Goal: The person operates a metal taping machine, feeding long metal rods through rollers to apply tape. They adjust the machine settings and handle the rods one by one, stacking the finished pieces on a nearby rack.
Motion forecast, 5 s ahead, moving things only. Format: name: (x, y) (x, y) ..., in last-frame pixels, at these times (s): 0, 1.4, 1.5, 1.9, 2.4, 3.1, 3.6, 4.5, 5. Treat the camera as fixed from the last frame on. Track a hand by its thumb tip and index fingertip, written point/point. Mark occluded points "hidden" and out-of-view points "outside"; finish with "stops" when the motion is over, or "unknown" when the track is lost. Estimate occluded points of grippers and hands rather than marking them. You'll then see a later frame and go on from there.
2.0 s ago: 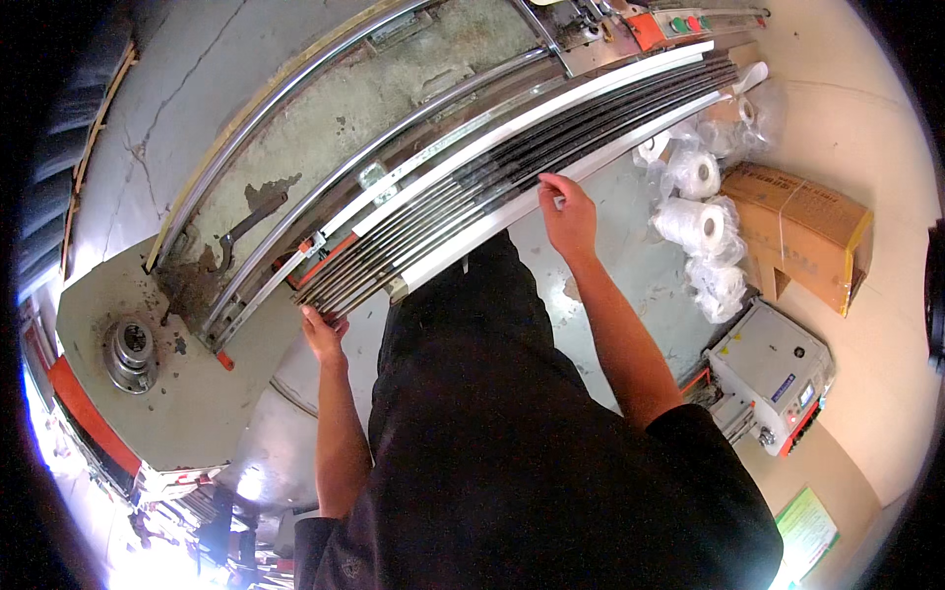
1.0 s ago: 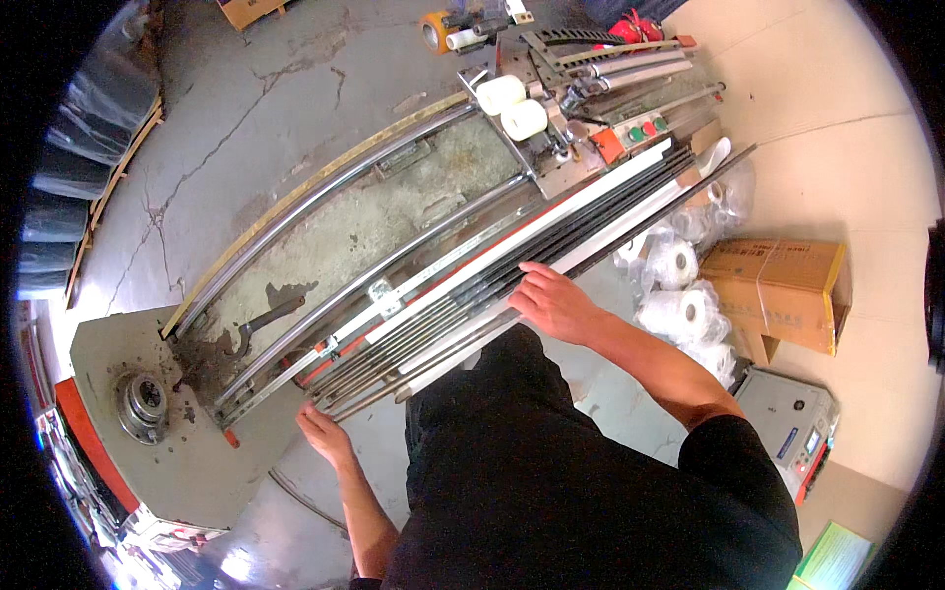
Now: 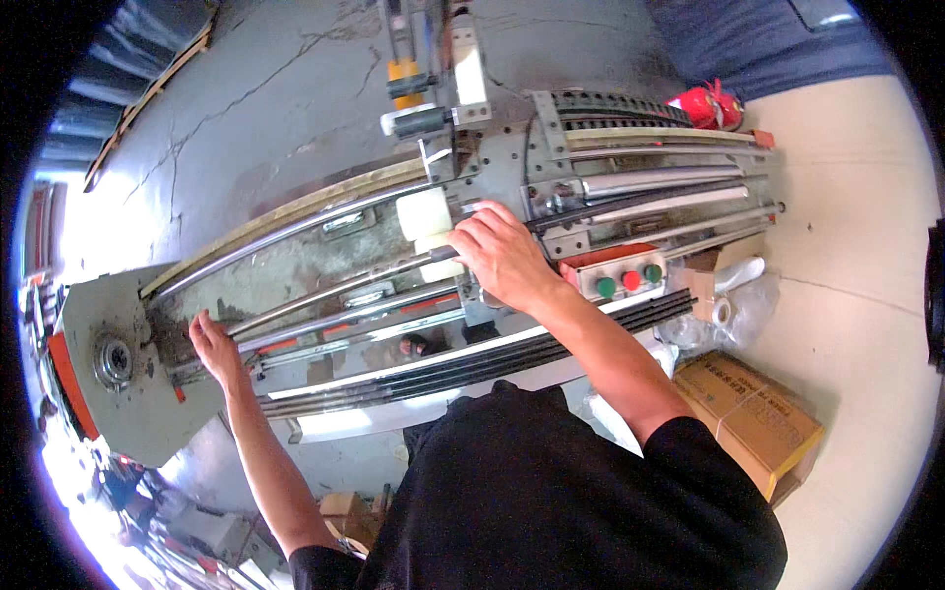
long metal rod with black wrapping: (495, 239) (483, 226) (483, 226) (480, 231) (478, 228) (482, 258) (489, 245) (415, 227) (395, 337)
left hand: (202, 315)/(207, 312) (237, 302)/(256, 298) (303, 278)/(329, 268) (334, 257)/(350, 252) (320, 260)/(331, 254) (375, 250)/(396, 245) (390, 242)/(396, 242) (245, 290)/(276, 288) (219, 327)/(256, 315)
right hand: (459, 255)/(453, 239) (580, 220)/(590, 195) (616, 212)/(623, 200) (589, 200)/(580, 213) (566, 206)/(559, 215) (750, 188)/(750, 185) (746, 197)/(755, 181) (830, 245)/(812, 256) (809, 304)/(808, 284)

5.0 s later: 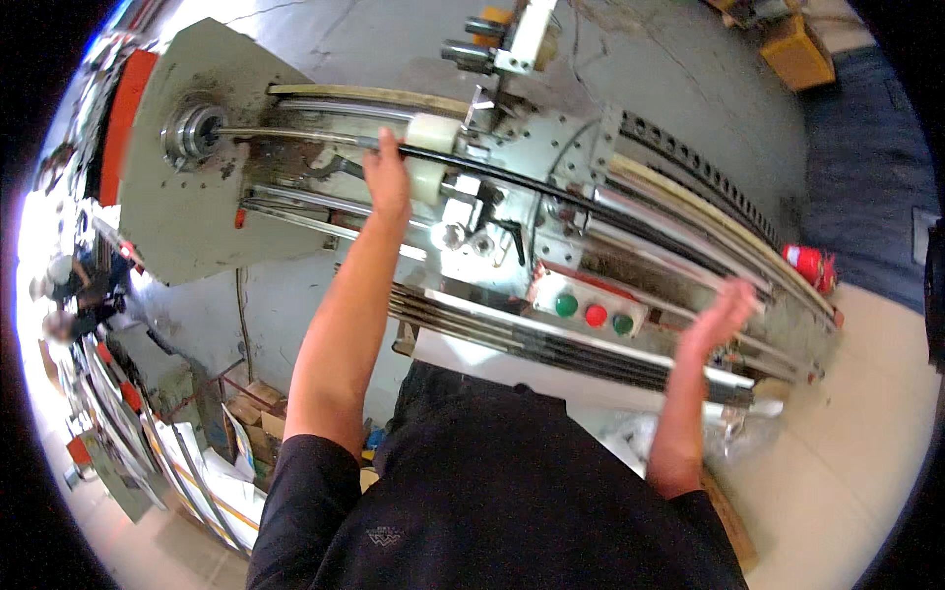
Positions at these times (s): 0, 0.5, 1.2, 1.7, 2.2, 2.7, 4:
long metal rod with black wrapping: (484, 170) (501, 159) stops
round metal adjustment knob: (447, 236) (447, 236) (447, 236) (433, 220) (446, 224) (432, 208) (459, 211)
black clamp lever: (512, 236) (513, 207) hidden hidden hidden hidden (513, 212)
left hand: (381, 131)/(398, 142) (353, 276)/(360, 267) (378, 256)/(387, 249) (394, 272)/(395, 264) (394, 267)/(396, 261) (403, 253)/(405, 246) (543, 240)/(526, 201)
right hand: (735, 287)/(741, 282) (514, 192)/(511, 212) (503, 225)/(489, 190) (439, 239)/(467, 218) (478, 225)/(479, 198) (433, 213)/(461, 204) (710, 309)/(720, 309)

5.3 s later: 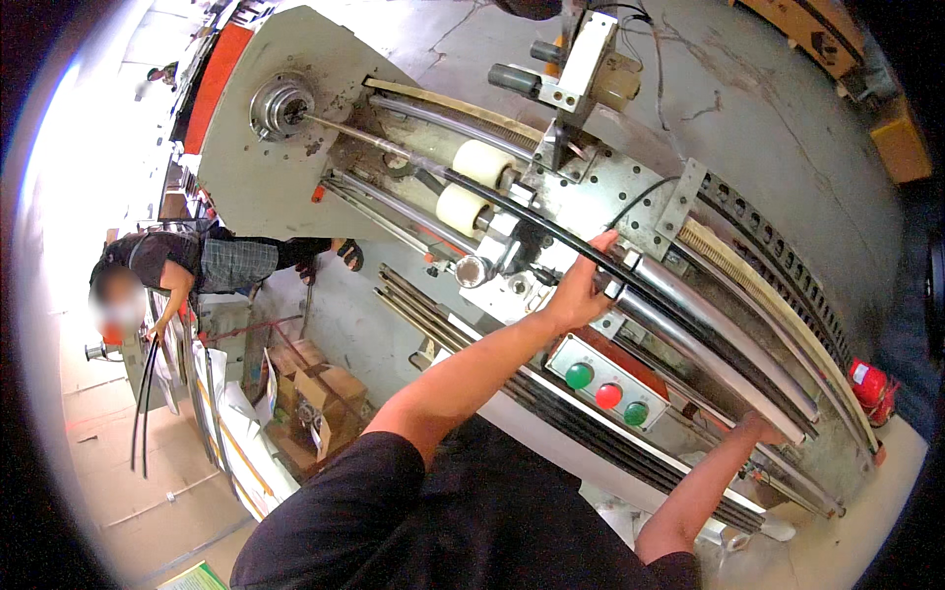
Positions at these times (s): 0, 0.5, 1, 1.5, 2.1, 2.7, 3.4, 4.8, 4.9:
long metal rod with black wrapping: (534, 220) (534, 220) (534, 220) (534, 220) (522, 205) (525, 206) (536, 210) (548, 204) (556, 202)
left hand: (611, 289)/(614, 231) (613, 285)/(607, 256) (628, 288)/(620, 255) (556, 336)/(562, 295) (441, 146)/(456, 160) (433, 150)/(445, 169) (432, 148)/(446, 165) (424, 138)/(439, 147) (428, 136)/(444, 145)
right hand: (788, 400)/(799, 406) (787, 436)/(795, 432) (790, 440)/(794, 439) (808, 453)/(814, 443) (831, 423)/(816, 417) (830, 423)/(814, 420) (826, 435)/(810, 432) (816, 431)/(803, 424) (817, 434)/(806, 428)

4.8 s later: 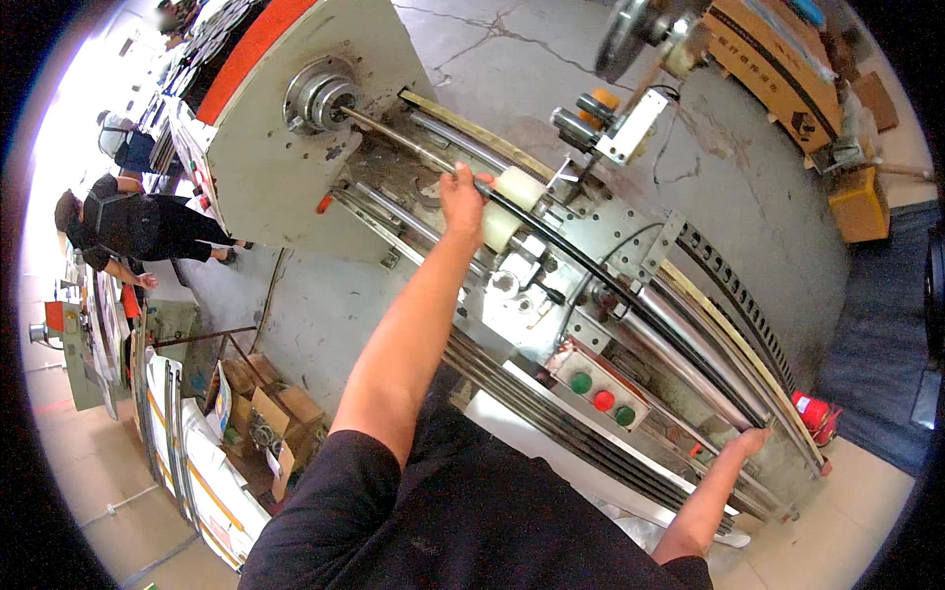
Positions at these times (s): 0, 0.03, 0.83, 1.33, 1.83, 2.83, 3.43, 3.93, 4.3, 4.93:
long metal rod with black wrapping: (555, 237) (562, 237) (555, 260) stops
round metal adjustment knob: (505, 283) (505, 283) (505, 283) (505, 283) (482, 284) (499, 291) stops
left hand: (456, 163)/(465, 174) (460, 162)/(471, 173) (190, 203)/(184, 194) (195, 202)/(193, 195) (323, 301)/(313, 284) (483, 239)/(525, 177) (489, 201)/(515, 152) (481, 226)/(508, 172) (515, 285)/(539, 232) (574, 330)/(572, 278)
right hand: (770, 424)/(757, 422) (771, 427)/(759, 425) (381, 354)/(388, 340) (397, 329)/(408, 314) (481, 292)/(478, 281) (484, 303)/(520, 278) (525, 303)/(557, 295) (724, 431)/(761, 423) (738, 432)/(750, 390) (729, 441)/(737, 443)

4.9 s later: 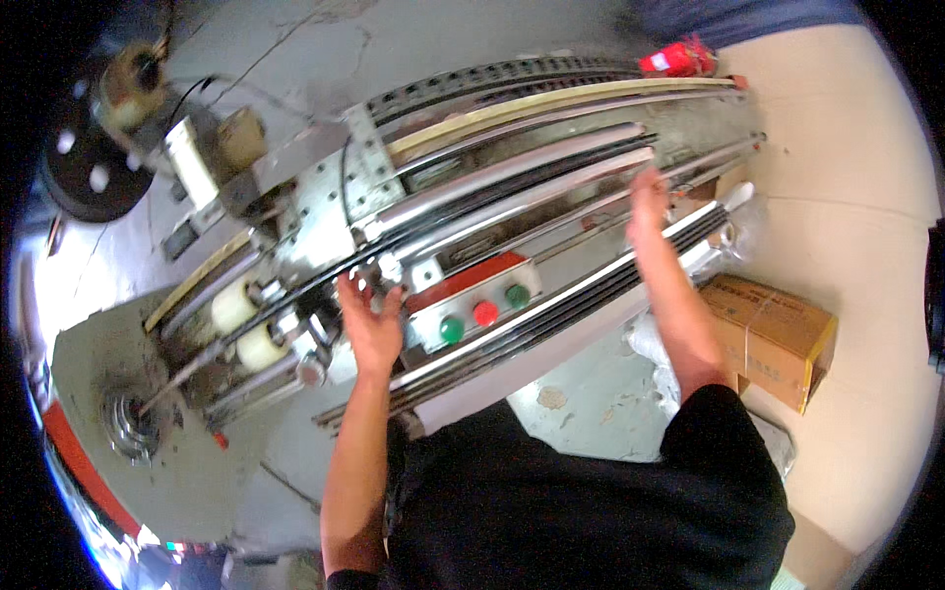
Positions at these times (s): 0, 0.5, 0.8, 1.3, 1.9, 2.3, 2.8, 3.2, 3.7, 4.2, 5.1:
left hand: (394, 293)/(343, 267) (375, 283)/(349, 261) (379, 264)/(343, 247) (390, 264)/(335, 244) (391, 261)/(343, 241) (377, 261)/(337, 246) (393, 269)/(360, 235) (400, 262)/(355, 230) (412, 324)/(377, 302) (236, 315)/(189, 263) (252, 370)/(196, 327)
right hand: (630, 172)/(638, 164) (610, 156)/(615, 150) (621, 176)/(624, 154) (619, 169)/(626, 153) (620, 154)/(621, 145) (631, 170)/(632, 154) (628, 167)/(639, 157) (643, 163)/(649, 145) (551, 306)/(556, 280) (472, 373)/(468, 362) (381, 300)/(384, 287)

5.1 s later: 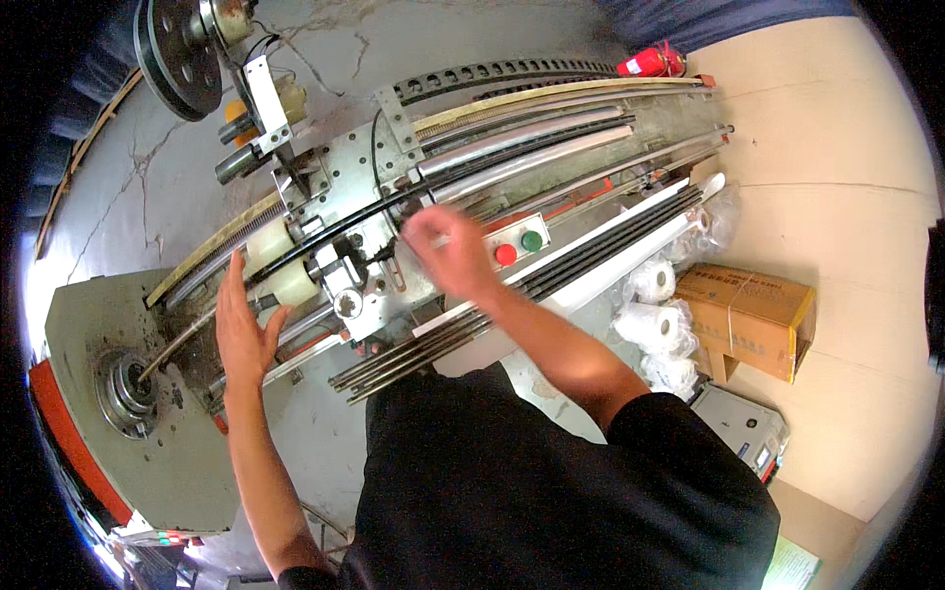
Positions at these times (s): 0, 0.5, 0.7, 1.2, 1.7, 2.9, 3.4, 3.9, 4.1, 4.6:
left hand: (281, 309)/(233, 253) (292, 351)/(245, 328) (291, 352)/(246, 331) (292, 342)/(246, 325) (301, 358)/(257, 343) (270, 287)/(217, 250) (297, 281)/(259, 217) (306, 297)/(266, 219) (305, 297)/(259, 216) (287, 278)/(247, 215)
right hand: (421, 232)/(423, 223) (573, 156)/(549, 117) (574, 148)/(545, 101) (483, 206)/(480, 180) (365, 311)/(352, 305) (355, 319)/(347, 297) (366, 320)/(332, 300) (364, 317)/(335, 300) (360, 311)/(339, 296) (376, 296)/(375, 248)

